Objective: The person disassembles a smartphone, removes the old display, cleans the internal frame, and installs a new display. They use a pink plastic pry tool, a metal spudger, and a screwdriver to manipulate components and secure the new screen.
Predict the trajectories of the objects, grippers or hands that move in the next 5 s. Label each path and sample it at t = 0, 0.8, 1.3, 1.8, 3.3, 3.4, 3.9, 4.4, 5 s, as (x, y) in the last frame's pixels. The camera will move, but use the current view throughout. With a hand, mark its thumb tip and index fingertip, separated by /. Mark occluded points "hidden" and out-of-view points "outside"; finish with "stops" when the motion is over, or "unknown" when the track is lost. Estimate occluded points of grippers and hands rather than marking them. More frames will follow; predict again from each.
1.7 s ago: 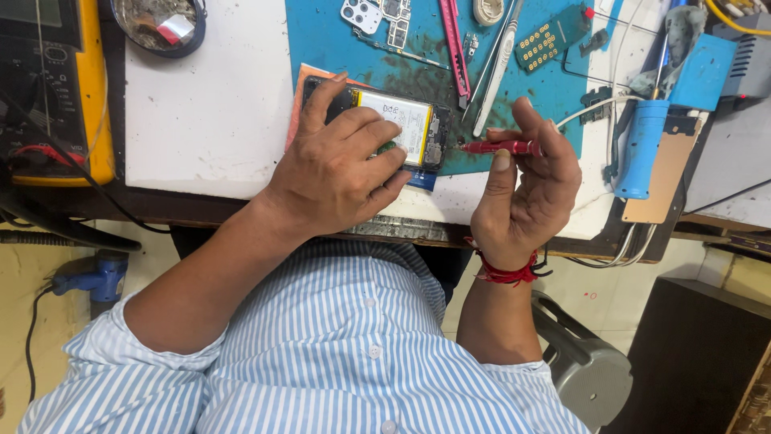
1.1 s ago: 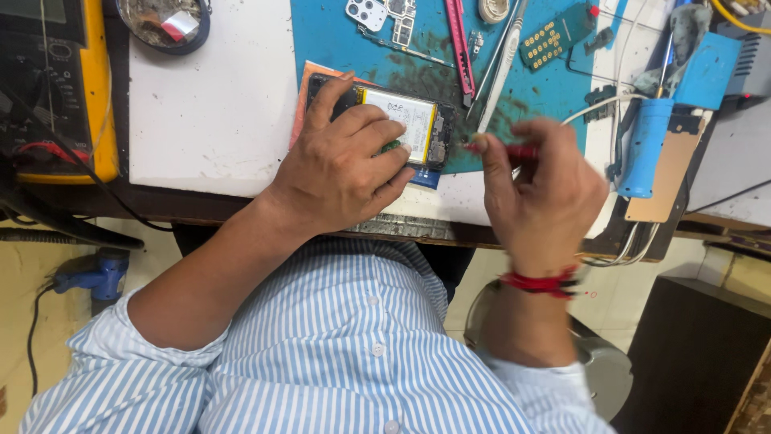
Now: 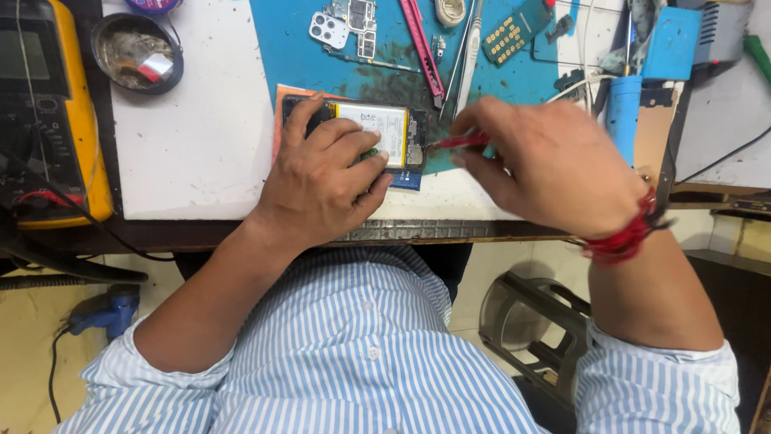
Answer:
red precision screwdriver: (467, 141) (461, 78) (457, 66) (449, 126) (491, 115) (479, 115) (456, 116) (463, 120) (439, 119)
left hand: (387, 178)/(378, 159) (379, 170)/(367, 167) (378, 172)/(366, 167) (375, 160)/(366, 139) (394, 175)/(373, 95) (392, 178)/(371, 100) (386, 180)/(366, 128) (385, 181)/(376, 145) (383, 179)/(376, 147)
right hand: (457, 149)/(480, 143) (463, 81)/(487, 59) (462, 71)/(486, 50) (472, 123)/(492, 87) (495, 123)/(537, 94) (486, 124)/(523, 93) (444, 113)/(471, 87) (437, 121)/(470, 113) (434, 121)/(468, 116)

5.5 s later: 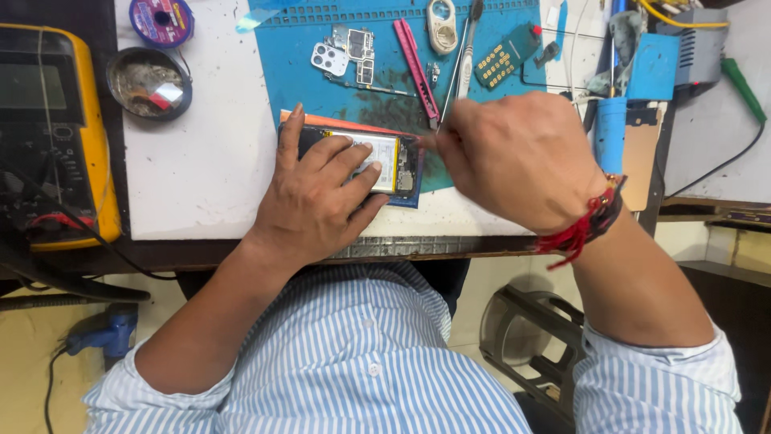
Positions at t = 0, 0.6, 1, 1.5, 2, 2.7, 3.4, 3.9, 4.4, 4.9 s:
red precision screwdriver: (434, 141) (445, 67) (455, 131) (425, 167) (451, 127) (438, 123) (440, 126) (437, 125) (426, 129) (454, 54)
left hand: (381, 197)/(373, 167) (382, 197)/(370, 174) (370, 176)/(356, 155) (365, 173)/(361, 167) (386, 190)/(367, 166) (386, 189)/(368, 169) (394, 203)/(371, 111) (391, 204)/(375, 121) (393, 204)/(375, 124) (393, 194)/(376, 145)
right hand: (435, 138)/(468, 139) (445, 69)/(469, 45) (469, 137)/(498, 109) (429, 175)/(457, 144) (461, 132)/(482, 100) (435, 119)/(447, 92) (433, 130)/(462, 121) (428, 126)/(455, 122) (430, 113)/(459, 116) (447, 54)/(471, 25)

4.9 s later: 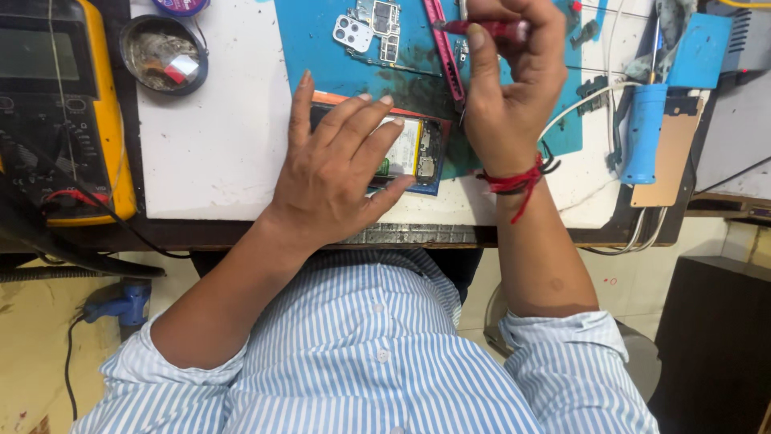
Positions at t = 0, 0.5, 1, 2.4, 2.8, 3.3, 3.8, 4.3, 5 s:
red precision screwdriver: (484, 28) (489, 108) (462, 140) (451, 175) (452, 182) (449, 177) (445, 183) (464, 124) (491, 37)
left hand: (410, 176)/(395, 125) (397, 152)/(382, 126) (393, 156)/(385, 152) (410, 185)/(399, 149) (411, 184)/(402, 149) (407, 183)/(397, 150) (406, 186)/(397, 148) (407, 191)/(397, 156) (401, 196)/(383, 125)
right hand: (477, 27)/outside (500, 102)/(537, 70) (463, 139)/(503, 105) (437, 177)/(458, 164) (437, 184)/(457, 175) (446, 175)/(477, 178) (443, 190)/(478, 190) (439, 217)/(457, 214) (470, 45)/(502, 21)

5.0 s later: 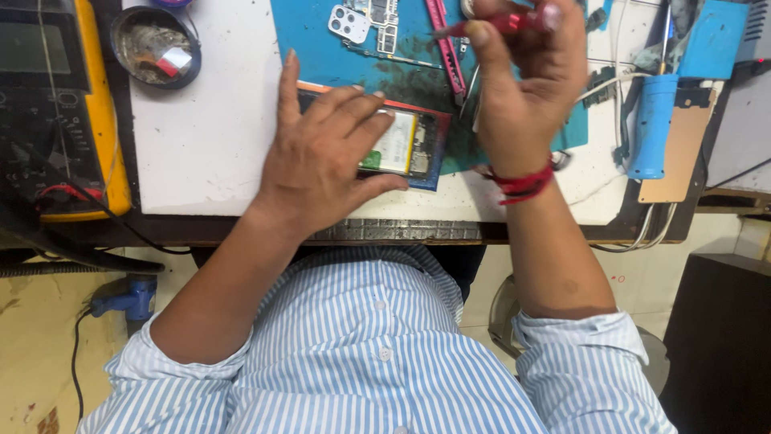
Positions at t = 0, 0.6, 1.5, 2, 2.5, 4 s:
red precision screwdriver: (500, 23) (479, 111) (440, 152) (481, 163) (456, 171) (463, 166)
opened smartphone with exposed battery: (367, 135) (362, 132) (367, 128) (358, 127) (358, 126) (353, 122)
left hand: (406, 189)/(387, 116) (393, 149)/(374, 121) (386, 149)/(380, 147) (407, 186)/(398, 146) stops
right hand: (477, 32)/(511, 5) (464, 118)/(513, 78) (427, 157)/(474, 110) (480, 169)/(515, 140) (452, 175)/(472, 152) (446, 175)/(454, 154)

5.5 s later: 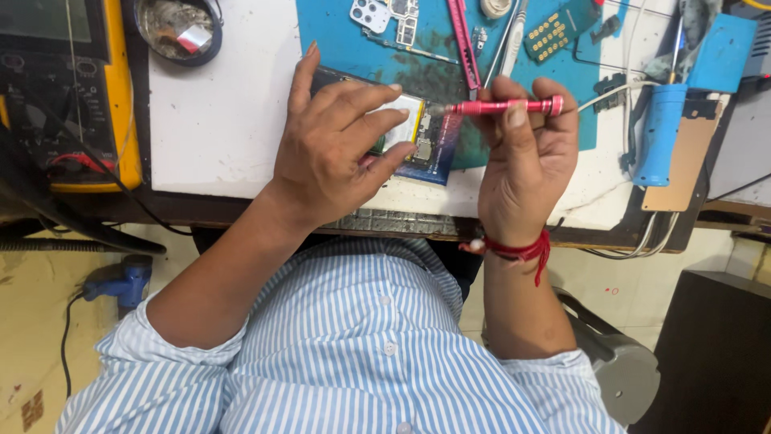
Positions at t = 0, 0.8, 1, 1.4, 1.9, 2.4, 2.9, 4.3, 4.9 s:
red precision screwdriver: (499, 107) (475, 140) (475, 145) (477, 152) (472, 157) (498, 112) (492, 105) (484, 94) (498, 91)
left hand: (407, 149)/(401, 122) (398, 145)/(391, 144) (397, 146)/(389, 145) (399, 148)/(395, 143) (402, 152)/(398, 145) (418, 169)/(402, 136) (419, 171)/(404, 137) (417, 174)/(422, 80) (421, 171)/(424, 94)
right hand: (518, 111)/(535, 87) (491, 145)/(513, 115) (484, 151)/(511, 126) (481, 159)/(514, 137) (471, 161)/(501, 145) (500, 121)/(541, 88) (490, 109)/(524, 70) (468, 100)/(504, 89) (488, 97)/(514, 77)

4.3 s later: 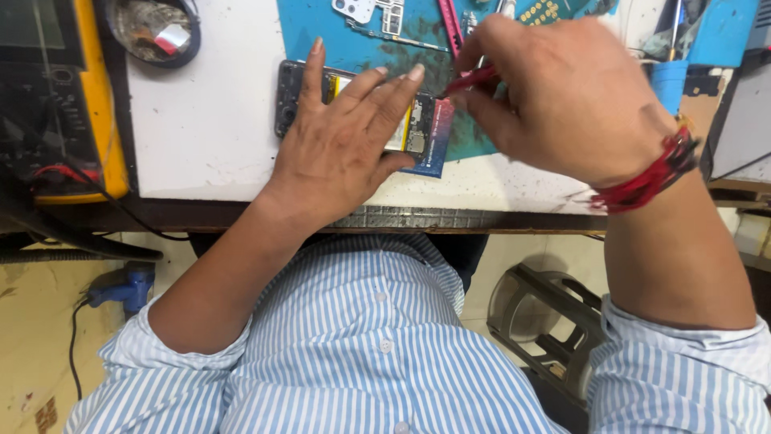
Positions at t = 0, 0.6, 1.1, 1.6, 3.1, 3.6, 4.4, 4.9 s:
red precision screwdriver: (475, 80) (489, 76) (512, 80) (507, 54) (460, 113) (490, 99) (465, 103) (475, 104)
pink utility knife: (452, 29) (452, 29) (461, 34) (477, 6) stops
metal tweezers: (494, 12) (494, 12) (492, 37) stops
white-handled toothbrush: (507, 8) (507, 8) (505, 31) hidden (511, 16) stops
left hand: (412, 165)/(411, 68) (415, 163)/(414, 83) (411, 160)/(397, 127) (407, 156)/(390, 149) (383, 125)/(379, 115) (414, 163)/(397, 114) (411, 163)/(397, 121) (411, 167)/(397, 124)
right hand: (459, 87)/(495, 73) (479, 82)/(505, 61) (501, 71)/(512, 56) (500, 58)/(561, 23) (448, 118)/(493, 72) (487, 106)/(530, 73) (465, 96)/(502, 95) (463, 112)/(495, 100)

